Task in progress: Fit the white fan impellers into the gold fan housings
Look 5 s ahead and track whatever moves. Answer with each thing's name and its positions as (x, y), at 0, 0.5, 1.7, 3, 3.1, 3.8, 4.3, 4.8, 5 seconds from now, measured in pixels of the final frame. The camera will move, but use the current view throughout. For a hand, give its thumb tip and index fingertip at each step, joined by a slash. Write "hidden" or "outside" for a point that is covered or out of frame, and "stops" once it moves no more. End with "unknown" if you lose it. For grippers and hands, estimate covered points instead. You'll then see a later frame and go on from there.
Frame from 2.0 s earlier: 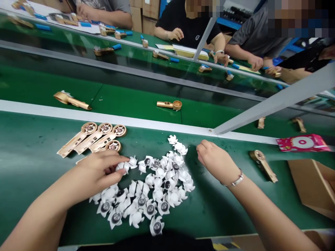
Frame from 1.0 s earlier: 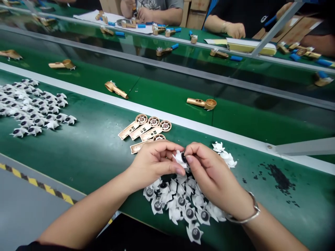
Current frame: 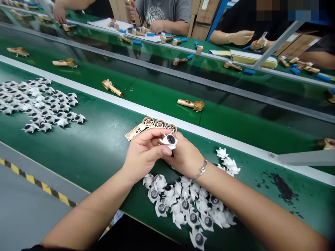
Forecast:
white fan impeller: (169, 141) (158, 130) (210, 162) hidden hidden hidden hidden hidden hidden
gold fan housing: (154, 147) (154, 147) (233, 180) (243, 126) (247, 122) stops
white fan impeller: hidden hidden hidden (181, 164) (179, 164) (185, 152) (231, 156) (226, 155) (226, 156)
left hand: (172, 148)/(170, 132) (157, 134)/(159, 125) (219, 185)/(226, 152) (179, 169)/(188, 158) (179, 168)/(185, 162) (187, 158)/(186, 146) (232, 169)/(237, 142) (227, 169)/(230, 147) (227, 170)/(232, 147)
right hand: (163, 150)/(162, 144) (168, 156)/(167, 139) (223, 173)/(216, 145) (236, 114)/(238, 117) (246, 124)/(247, 122) (270, 183)/(262, 188) (248, 161)/(246, 166) (236, 156)/(232, 158) (233, 156)/(231, 157)

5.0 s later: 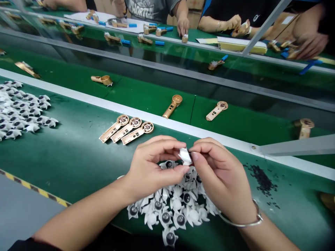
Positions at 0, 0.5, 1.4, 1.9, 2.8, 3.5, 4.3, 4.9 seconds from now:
white fan impeller: (185, 156) (179, 149) (171, 136) (172, 138) (168, 139) (167, 141) hidden hidden
gold fan housing: (217, 110) (217, 110) (184, 137) (184, 140) (180, 143) (178, 143) (195, 107) (188, 112)
left hand: (186, 171)/(189, 147) (180, 162)/(182, 138) (174, 150)/(170, 128) (173, 151)/(172, 129) (174, 153)/(168, 130) (173, 154)/(166, 131) (171, 169)/(175, 146) (175, 155)/(174, 143)
right hand: (194, 155)/(190, 157) (204, 138)/(198, 134) (182, 148)/(192, 159) (184, 152)/(192, 162) (180, 155)/(183, 164) (179, 158)/(189, 171) (192, 118)/(198, 114) (239, 188)/(234, 183)

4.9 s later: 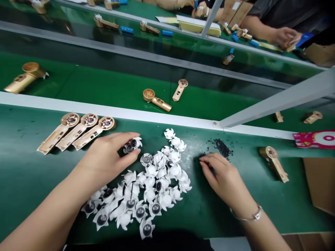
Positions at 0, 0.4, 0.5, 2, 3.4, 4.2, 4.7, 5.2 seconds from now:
white fan impeller: (133, 145) (131, 140) (133, 142) (110, 127) (120, 144) hidden hidden hidden
gold fan housing: (180, 89) (180, 89) (180, 89) (142, 78) (75, 193) (174, 109) (99, 120) (99, 120)
white fan impeller: (147, 160) (147, 160) (147, 160) (147, 160) (147, 160) (147, 160) (133, 142) (132, 148)
left hand: (139, 149)/(139, 136) (139, 145)/(138, 130) (140, 149)/(141, 134) (112, 132)/(109, 118) (127, 155)/(120, 128) (132, 171)/(138, 144) (141, 150)/(137, 137) (145, 154)/(142, 146)
right hand: (204, 163)/(200, 160) (200, 164)/(197, 162) (199, 161)/(197, 161) (143, 84)/(148, 84) (144, 152)/(150, 159) (181, 103)/(183, 107) (202, 164)/(197, 162) (194, 158)/(193, 162)

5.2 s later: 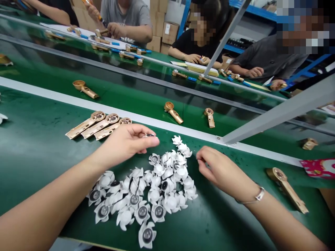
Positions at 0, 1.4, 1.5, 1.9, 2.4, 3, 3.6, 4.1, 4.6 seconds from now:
white fan impeller: (149, 136) (152, 133) (150, 128) (143, 120) (141, 118) (143, 122) hidden hidden hidden
gold fan housing: (210, 117) (210, 117) (199, 116) (162, 114) (130, 113) (107, 119) (164, 113) (97, 97) (97, 97)
white fan impeller: hidden hidden hidden hidden hidden hidden hidden (141, 155) (156, 143)
left hand: (160, 141)/(156, 138) (156, 137)/(158, 122) (153, 133)/(156, 119) (146, 125)/(146, 112) (144, 125)/(142, 111) (146, 128)/(144, 113) (138, 182)/(146, 166) (146, 163)/(143, 160) (162, 147)/(160, 140)
right hand: (200, 160)/(199, 164) (173, 128)/(169, 123) (182, 110)/(187, 108) (166, 126)/(169, 125) (161, 134)/(159, 129) (158, 141)/(158, 133) (176, 116)/(181, 113) (205, 168)/(201, 166) (192, 155)/(191, 158)

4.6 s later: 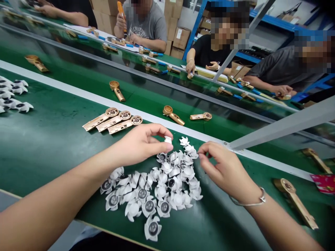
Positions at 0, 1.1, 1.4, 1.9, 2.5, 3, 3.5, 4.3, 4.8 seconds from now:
white fan impeller: (168, 141) (167, 135) (156, 124) (159, 118) (164, 126) (171, 119) hidden hidden hidden
gold fan housing: (201, 116) (201, 116) (181, 109) (172, 126) (174, 132) (176, 130) (182, 116) stops
white fan impeller: hidden hidden (155, 153) (155, 153) (155, 153) (155, 153) (159, 153) (160, 130) (161, 132)
left hand: (175, 145)/(171, 139) (173, 135)/(172, 133) (163, 124)/(164, 121) (163, 125)/(163, 110) (168, 138)/(169, 118) (165, 134)/(165, 111) (157, 160)/(167, 153) (166, 137)/(166, 127) (168, 141)/(168, 128)
right hand: (200, 156)/(199, 159) (187, 136)/(181, 123) (187, 112)/(186, 104) (179, 134)/(181, 114) (177, 139)/(173, 115) (177, 120)/(176, 108) (202, 133)/(202, 132) (212, 168)/(210, 169) (209, 175)/(206, 175)

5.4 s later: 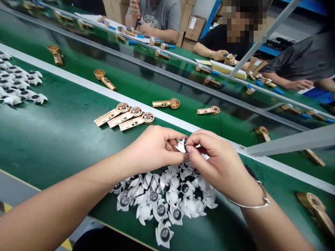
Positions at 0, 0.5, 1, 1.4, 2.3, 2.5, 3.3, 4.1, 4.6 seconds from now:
white fan impeller: (182, 145) (178, 143) (171, 125) (176, 122) (185, 131) (187, 132) (179, 140) (173, 120) hidden
gold fan housing: (208, 110) (208, 110) (193, 104) (197, 116) (192, 139) (193, 141) (189, 145) (174, 133) (172, 95)
left hand: (187, 156)/(192, 151) (186, 153)/(187, 149) (178, 132)/(183, 118) (182, 127)/(179, 116) (183, 139)/(193, 124) (183, 139)/(195, 125) (176, 144)/(191, 138) (164, 132)/(175, 110) (110, 174)/(131, 161)
right hand: (191, 148)/(189, 152) (190, 156)/(182, 151) (194, 106)/(195, 99) (200, 123)/(200, 115) (181, 149)/(178, 129) (181, 150)/(179, 128) (181, 153)/(176, 118) (171, 131)/(171, 109) (208, 121)/(208, 120)

